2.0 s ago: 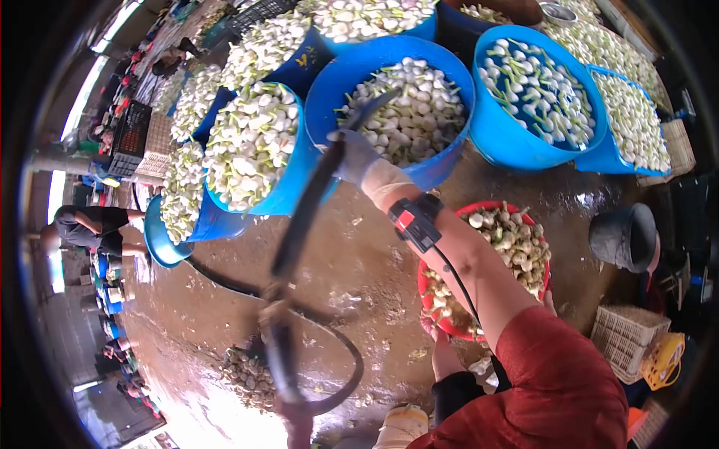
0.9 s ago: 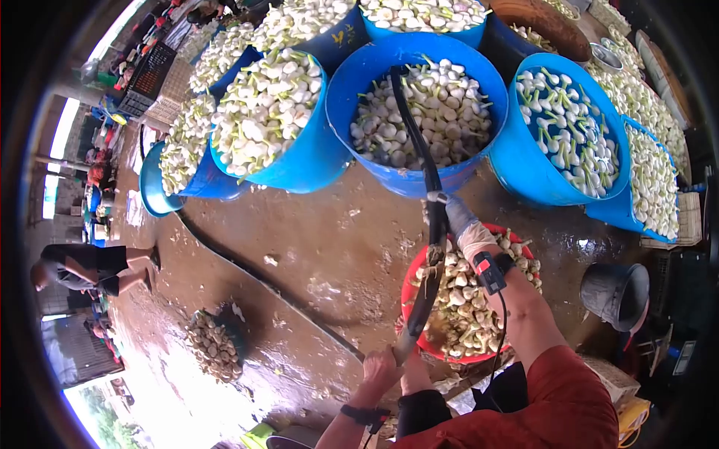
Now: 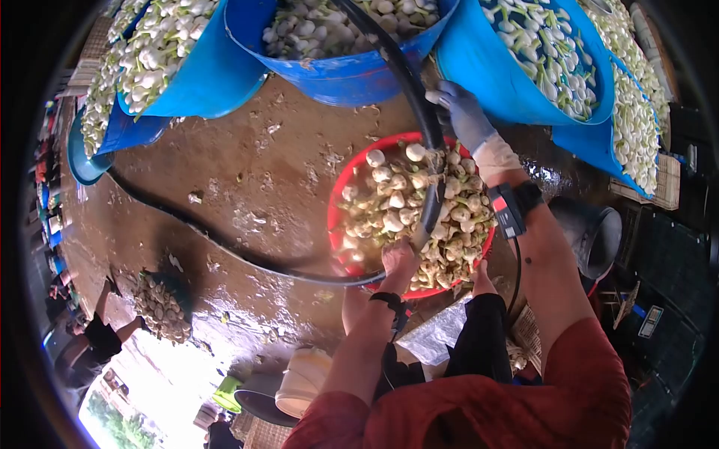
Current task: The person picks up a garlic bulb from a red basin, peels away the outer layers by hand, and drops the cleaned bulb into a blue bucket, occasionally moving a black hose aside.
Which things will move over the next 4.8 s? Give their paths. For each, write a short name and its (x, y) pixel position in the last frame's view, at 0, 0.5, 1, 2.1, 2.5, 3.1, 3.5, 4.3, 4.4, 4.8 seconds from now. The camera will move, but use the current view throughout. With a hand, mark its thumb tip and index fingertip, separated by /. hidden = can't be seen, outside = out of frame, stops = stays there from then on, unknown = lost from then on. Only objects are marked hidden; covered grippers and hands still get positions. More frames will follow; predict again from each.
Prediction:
black hose with taped joint: (431, 208) (422, 196) (411, 239) stops
garlic bulb with green stem: hidden hidden hidden (435, 287) (447, 323) (443, 325) (440, 312) (430, 313) (436, 334) (435, 327)
left hand: (414, 255)/(409, 246) (418, 269)/(411, 269) (366, 299)/(372, 300) (397, 354)/(399, 348) (442, 329)/(436, 314) (442, 326)/(438, 319) (441, 319)/(435, 307) (437, 335)/(437, 324) (433, 339)/(434, 327) (440, 334)/(436, 316)
right hand: (431, 95)/(430, 95) (532, 168)/(521, 162) (508, 247)/(502, 242) (448, 296)/(446, 282) (443, 333)/(449, 321) (456, 324)/(456, 323) (452, 309)/(452, 307) (455, 286)/(457, 283) (454, 287)/(456, 282) (442, 328)/(443, 323)

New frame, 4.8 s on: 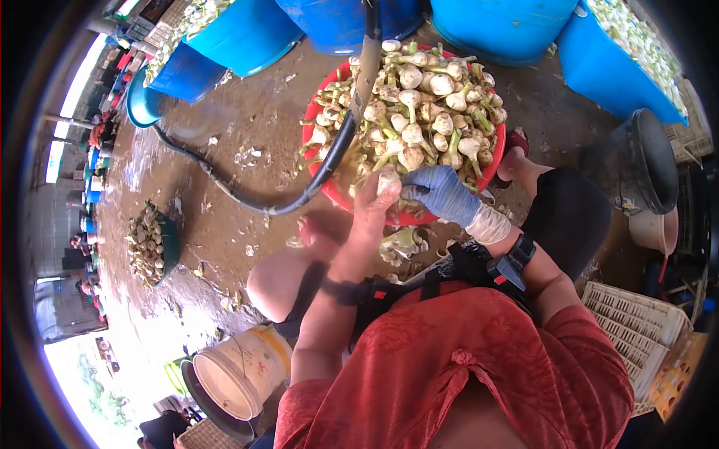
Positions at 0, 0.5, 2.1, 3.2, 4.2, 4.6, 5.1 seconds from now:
garlic bulb with green stem: (389, 184) (402, 189) (385, 199) hidden hidden hidden hidden
garlic bulb with green stem: hidden hidden hidden hidden (163, 185) (221, 202) (154, 204)
left hand: (391, 181)/(393, 170) (413, 195)/(406, 169) (385, 199)/(388, 179) (374, 221)/(388, 206) (137, 291)/(97, 236) (159, 274)/(118, 232) (339, 191)/(327, 179)
right hand: (404, 193)/(405, 183) (413, 189)/(413, 189) (436, 164)/(433, 163) (374, 10)/(364, 14) (426, 158)/(427, 157) (382, 189)/(361, 174) (350, 201)/(339, 162)

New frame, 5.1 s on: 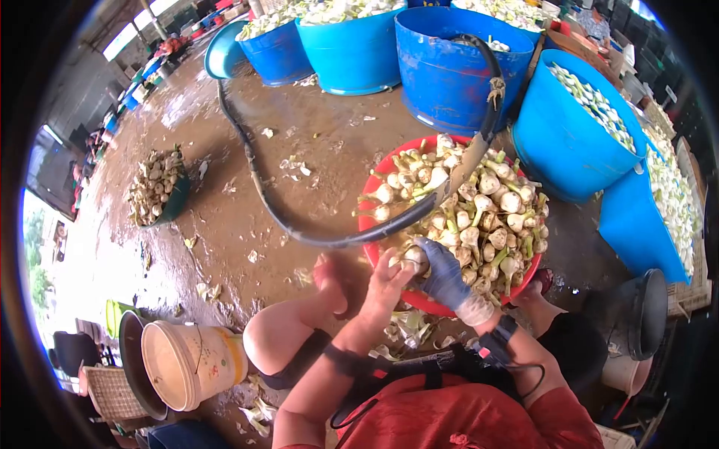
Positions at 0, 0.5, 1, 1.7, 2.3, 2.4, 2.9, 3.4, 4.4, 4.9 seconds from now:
garlic bulb with green stem: (413, 260) (575, 356) outside outside (515, 382) (511, 356) (555, 356) (499, 316) (554, 322) (457, 308)
left hand: (410, 267)/(396, 248) (438, 283)/(431, 263) (433, 283)/(430, 267) (431, 295)/(426, 279) (413, 283)/(412, 264) (421, 287)/(418, 267) (430, 294)/(430, 275) (397, 268)/(425, 268) (433, 297)/(435, 292) (403, 293)/(414, 270)
right hand: (409, 278)/(418, 240) (458, 278)/(458, 274) (453, 283)/(452, 280) (461, 277)/(463, 278) (452, 299)/(456, 292) (445, 298)/(452, 286) (455, 284)/(456, 284) (438, 301)/(435, 291) (439, 303)/(439, 291) (451, 310)/(449, 288)

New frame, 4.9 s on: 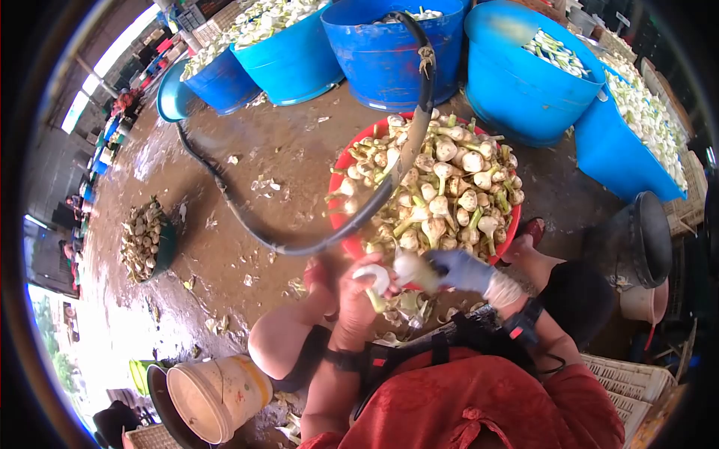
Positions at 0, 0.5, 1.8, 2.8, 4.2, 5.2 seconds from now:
garlic bulb with green stem: (372, 281) (501, 75) hidden hidden hidden hidden
garlic bulb with green stem: hidden hidden (397, 260) (370, 259) (403, 268) (401, 265)
left hand: (370, 277)/(379, 253) (375, 257)/(384, 258) (404, 270)/(389, 250) (358, 261)/(365, 245) (391, 274)/(400, 253) (407, 270)/(404, 262)
right hand: (430, 283)/(423, 261) (499, 124)/(481, 119) (411, 254)/(411, 252) (420, 256)/(415, 241) (415, 264)/(411, 266) (410, 269)/(408, 269)

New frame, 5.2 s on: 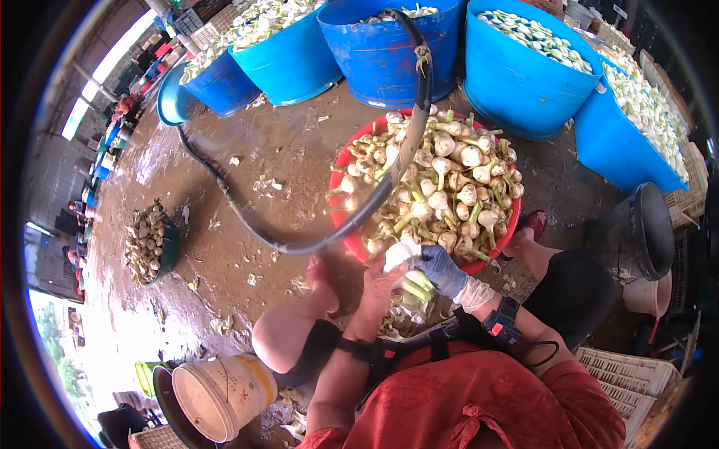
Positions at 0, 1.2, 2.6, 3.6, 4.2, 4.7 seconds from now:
garlic bulb with green stem: (400, 259) (396, 260) (404, 260) (362, 2) hidden hidden
left hand: (406, 265)/(404, 256) (389, 268)/(380, 256) (392, 272)/(388, 263) (387, 276)/(379, 284) (395, 269)/(394, 270) (389, 253)/(381, 230)
right hand: (409, 264)/(408, 263) (407, 277)/(406, 261) (419, 275)/(421, 266) (406, 200)/(402, 192) (415, 222)/(408, 218) (417, 227)/(409, 227)

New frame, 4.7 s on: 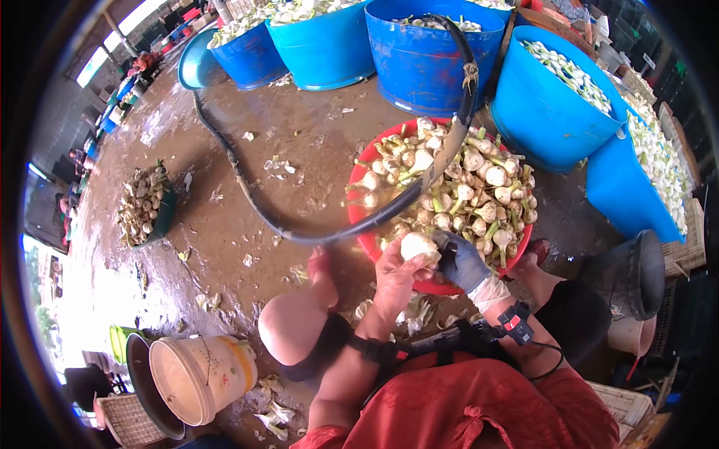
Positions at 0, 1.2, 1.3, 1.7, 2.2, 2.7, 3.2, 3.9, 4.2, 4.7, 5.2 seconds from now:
garlic bulb with green stem: (418, 250) (404, 255) (406, 254) (403, 256) (411, 272) (424, 272) (406, 264) (419, 264) (418, 267) (424, 273) (422, 266)
left hand: (423, 257)/(414, 232) (400, 272)/(397, 240) (402, 271)/(400, 240) (386, 261)/(402, 238) (421, 283)/(418, 256) (425, 280)/(421, 256) (391, 261)/(402, 246) (431, 273)/(407, 249) (425, 277)/(414, 254) (407, 268)/(426, 258) (426, 268)/(421, 256)
right hand: (445, 235)/(437, 234) (473, 252)/(476, 250) (453, 261)/(450, 255) (437, 261)/(440, 237) (427, 276)/(428, 276) (431, 286)/(427, 270) (446, 278)/(441, 265) (421, 249)/(423, 252) (431, 250)/(430, 251) (441, 262)/(443, 257) (436, 264)/(438, 247)

